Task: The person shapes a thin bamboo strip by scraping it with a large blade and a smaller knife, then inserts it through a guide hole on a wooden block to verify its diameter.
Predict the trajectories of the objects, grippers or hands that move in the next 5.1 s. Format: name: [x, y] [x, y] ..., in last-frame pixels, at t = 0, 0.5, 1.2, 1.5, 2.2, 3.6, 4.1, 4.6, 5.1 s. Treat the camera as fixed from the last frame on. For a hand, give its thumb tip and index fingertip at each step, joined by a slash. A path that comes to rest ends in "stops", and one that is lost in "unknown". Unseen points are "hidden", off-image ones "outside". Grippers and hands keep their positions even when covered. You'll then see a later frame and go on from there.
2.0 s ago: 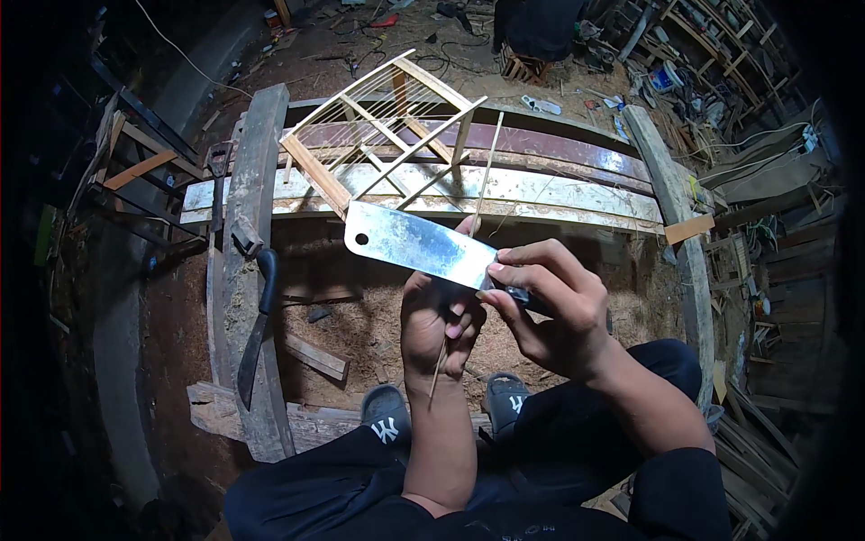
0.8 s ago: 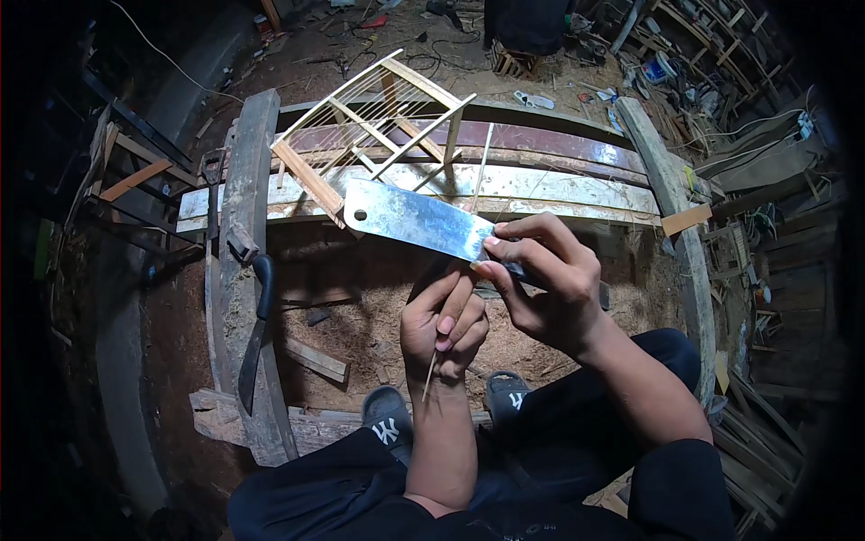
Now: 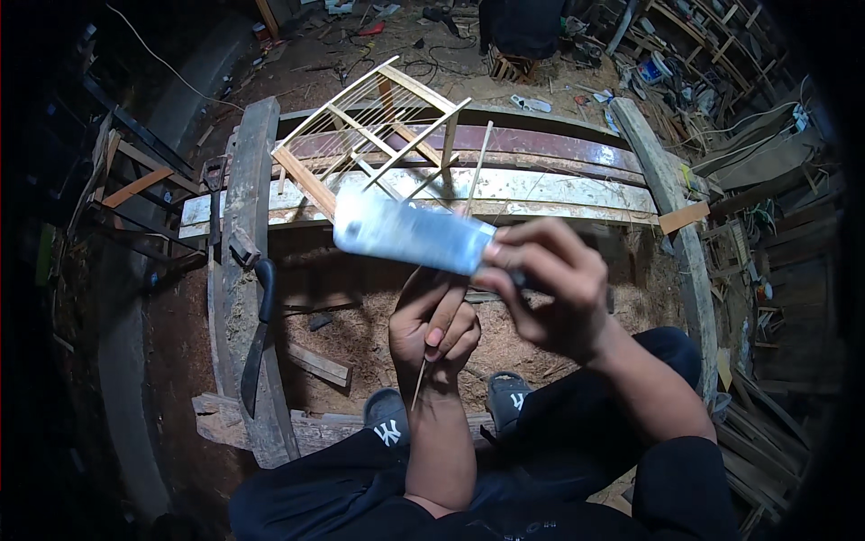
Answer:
steel cleaver with hole in blade: [465, 246] [462, 237] [541, 147] [577, 157] [575, 134] [472, 201] [464, 214] [494, 168] [463, 256]
thin bamboo strip: [447, 284] [448, 271] [470, 252] [506, 248] [515, 240] [447, 240] [446, 246] [454, 241] [460, 223]
left hand: [427, 271]/[435, 285] [429, 271]/[452, 265] [450, 269]/[473, 216] [488, 272]/[501, 230] [507, 264]/[512, 223] [426, 260]/[446, 228] [430, 263]/[451, 230] [435, 259]/[455, 220] [430, 257]/[456, 223]
right hand: [488, 274]/[497, 254] [483, 270]/[489, 252] [547, 160]/[541, 166] [540, 161]/[538, 172] [551, 162]/[537, 164] [500, 238]/[488, 196] [492, 249]/[481, 206] [519, 207]/[511, 166] [485, 285]/[484, 257]

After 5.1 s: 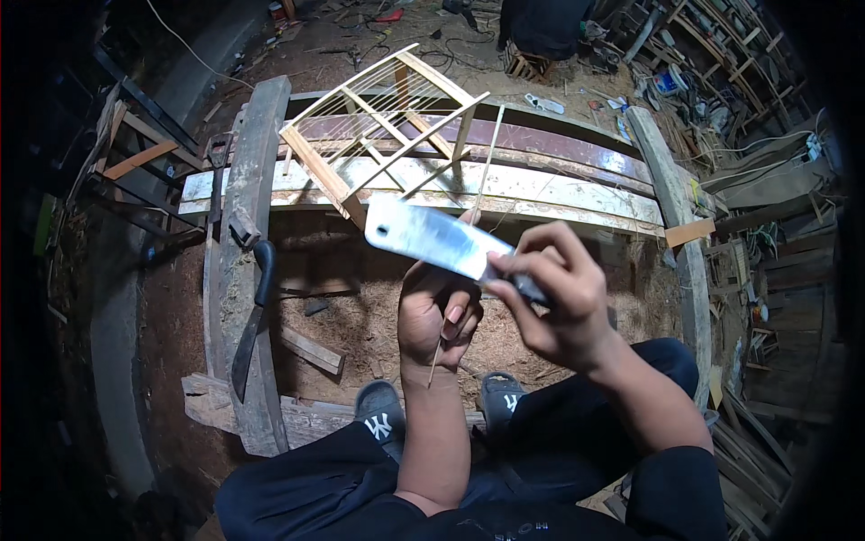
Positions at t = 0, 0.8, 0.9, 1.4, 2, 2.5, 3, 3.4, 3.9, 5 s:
steel cleaver with hole in blade: [477, 256] [477, 266] [481, 253] [492, 219] [597, 157] [620, 155] [612, 149] [600, 147] [538, 159] [446, 270]
thin bamboo strip: [474, 220] [466, 231] [466, 217] [459, 248] [514, 234] [529, 238] [522, 237] [517, 240] [490, 243] [441, 238]
left hand: [441, 254]/[470, 219] [434, 252]/[458, 217] [434, 253]/[456, 216] [436, 259]/[460, 223] [494, 265]/[507, 225] [514, 271]/[520, 246] [498, 277]/[506, 247] [498, 277]/[514, 242] [481, 252]/[491, 217] [415, 246]/[437, 214]
right hand: [497, 288]/[499, 258] [498, 297]/[499, 266] [500, 285]/[501, 254] [510, 258]/[513, 222] [569, 151]/[561, 152] [584, 150]/[585, 143] [579, 152]/[575, 139] [567, 156]/[561, 140] [542, 179]/[523, 187] [462, 299]/[470, 280]

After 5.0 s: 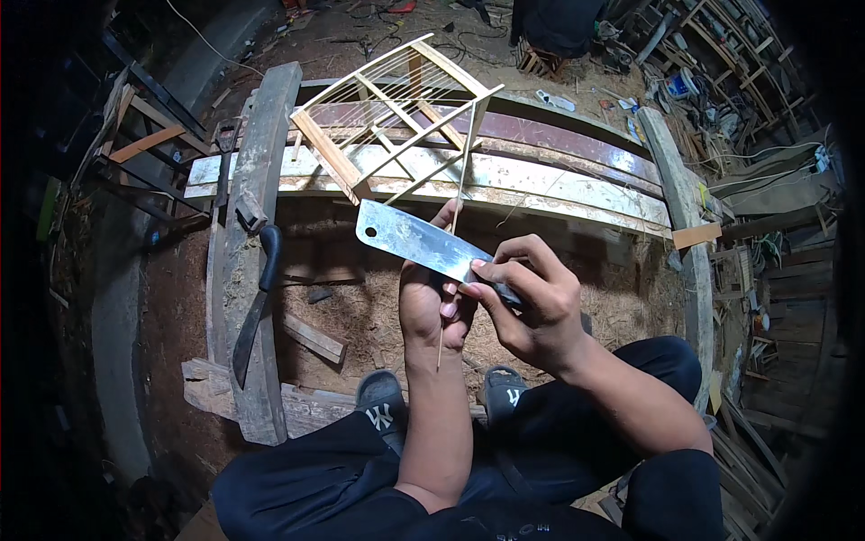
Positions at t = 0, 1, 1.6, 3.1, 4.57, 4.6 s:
steel cleaver with hole in blade: [459, 258] [472, 241] [481, 225] [486, 226] [473, 230] [472, 229]
thin bamboo strip: [454, 227] [465, 214] [462, 258] [467, 250] [480, 266] [480, 267]
left hand: [428, 234]/[451, 203] [448, 246]/[463, 205] [452, 246]/[466, 209] [449, 248]/[472, 259] [473, 229]/[487, 191] [473, 229]/[487, 190]
right hand: [474, 289]/[483, 270] [490, 268]/[494, 256] [491, 249]/[503, 237] [498, 255]/[513, 243] [495, 260]/[501, 217] [494, 260]/[501, 215]

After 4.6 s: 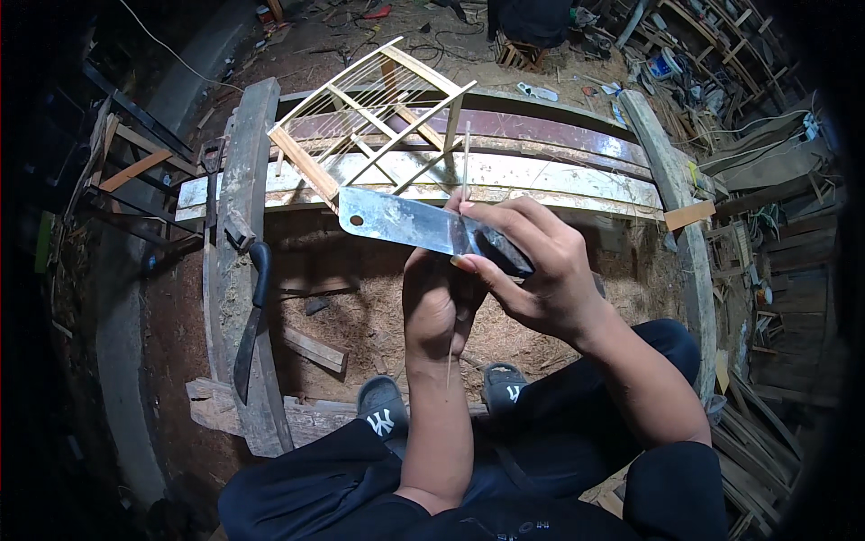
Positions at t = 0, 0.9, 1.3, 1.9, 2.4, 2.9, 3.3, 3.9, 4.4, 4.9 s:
steel cleaver with hole in blade: [443, 231] [455, 232] [455, 230] [461, 223] [544, 116] [488, 192] [472, 221] [479, 208] [490, 190] [487, 196]
thin bamboo strip: [457, 268] [457, 270] [457, 270] [460, 269] [492, 260] [463, 267] [459, 272] [460, 274] [464, 279] [463, 281]
left hand: [445, 231]/[460, 190] [449, 248]/[458, 205] [433, 241]/[457, 260] [437, 250]/[462, 254] [480, 255]/[493, 203] [448, 249]/[477, 218] [439, 253]/[472, 244] [445, 251]/[480, 246] stops
right hand: [469, 261]/[471, 214] [462, 263]/[499, 235] [459, 260]/[500, 235] [461, 251]/[505, 230] [551, 139]/[568, 160] [490, 220]/[529, 211] [474, 250]/[517, 227] [477, 237]/[521, 227] [487, 224]/[528, 211] [483, 226]/[528, 213]

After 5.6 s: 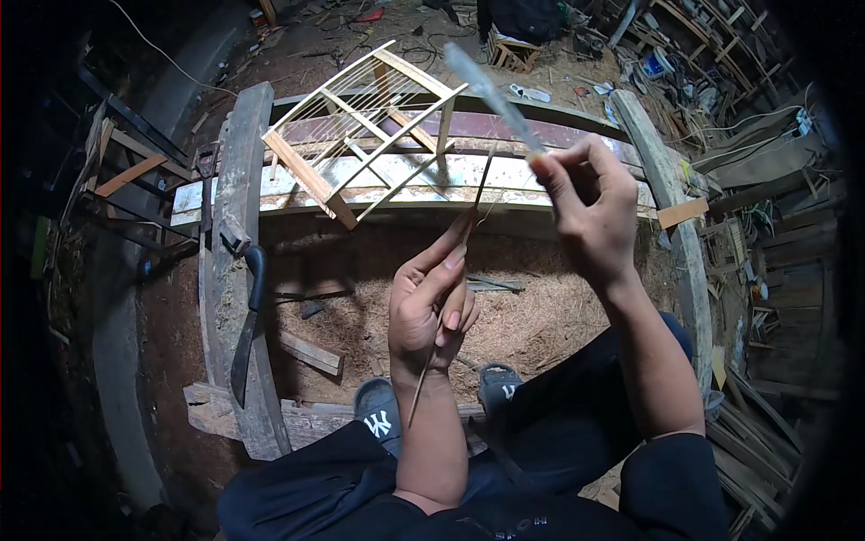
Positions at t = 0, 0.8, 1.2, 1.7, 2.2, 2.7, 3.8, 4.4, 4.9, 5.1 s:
steel cleaver with hole in blade: [523, 131] [459, 237] [473, 213] [468, 221] [447, 244] [454, 238] [525, 181] [459, 239] [463, 225] [473, 197]
left hand: [452, 253]/[468, 212] [433, 245]/[456, 232] [437, 248]/[460, 222] [442, 255]/[464, 236] [437, 247]/[453, 216] [429, 249]/[449, 229] [445, 250]/[465, 209] [432, 244]/[455, 226] [431, 254]/[460, 246] [435, 248]/[465, 241]
right hand: [522, 166]/[554, 176] [467, 269]/[508, 241] [475, 241]/[520, 227] [473, 246]/[515, 232] [453, 275]/[497, 253] [458, 270]/[504, 252] [516, 174]/[531, 186] [464, 271]/[501, 256] [467, 254]/[503, 243] [475, 226]/[509, 222]

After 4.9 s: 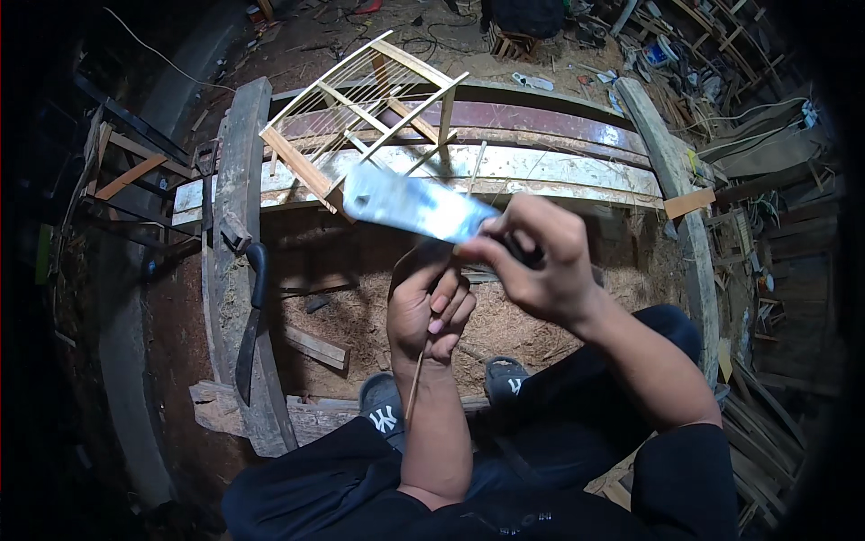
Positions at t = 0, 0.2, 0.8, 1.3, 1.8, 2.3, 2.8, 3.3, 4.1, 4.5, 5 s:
steel cleaver with hole in blade: [465, 220] [474, 191] [476, 204] [466, 230] [486, 192] [525, 130] [457, 251] stops
thin bamboo strip: [447, 269] [449, 266] [454, 273] [445, 277] [449, 278] [462, 263] [436, 280] stops
left hand: [432, 250]/[462, 241] [437, 244]/[467, 236] [446, 251]/[467, 214] [437, 249]/[466, 216] [438, 255]/[468, 231] [453, 249]/[470, 200] [406, 249]/[450, 208] [407, 245]/[445, 202] [412, 243]/[442, 201] [413, 243]/[438, 199] [422, 250]/[447, 207]
right hand: [469, 250]/[506, 238] [477, 221]/[512, 216] [483, 229]/[516, 224] [477, 253]/[511, 244] [493, 224]/[521, 222] [534, 160]/[551, 176] [463, 282]/[497, 266] [469, 285]/[503, 270] [465, 283]/[496, 265] stops

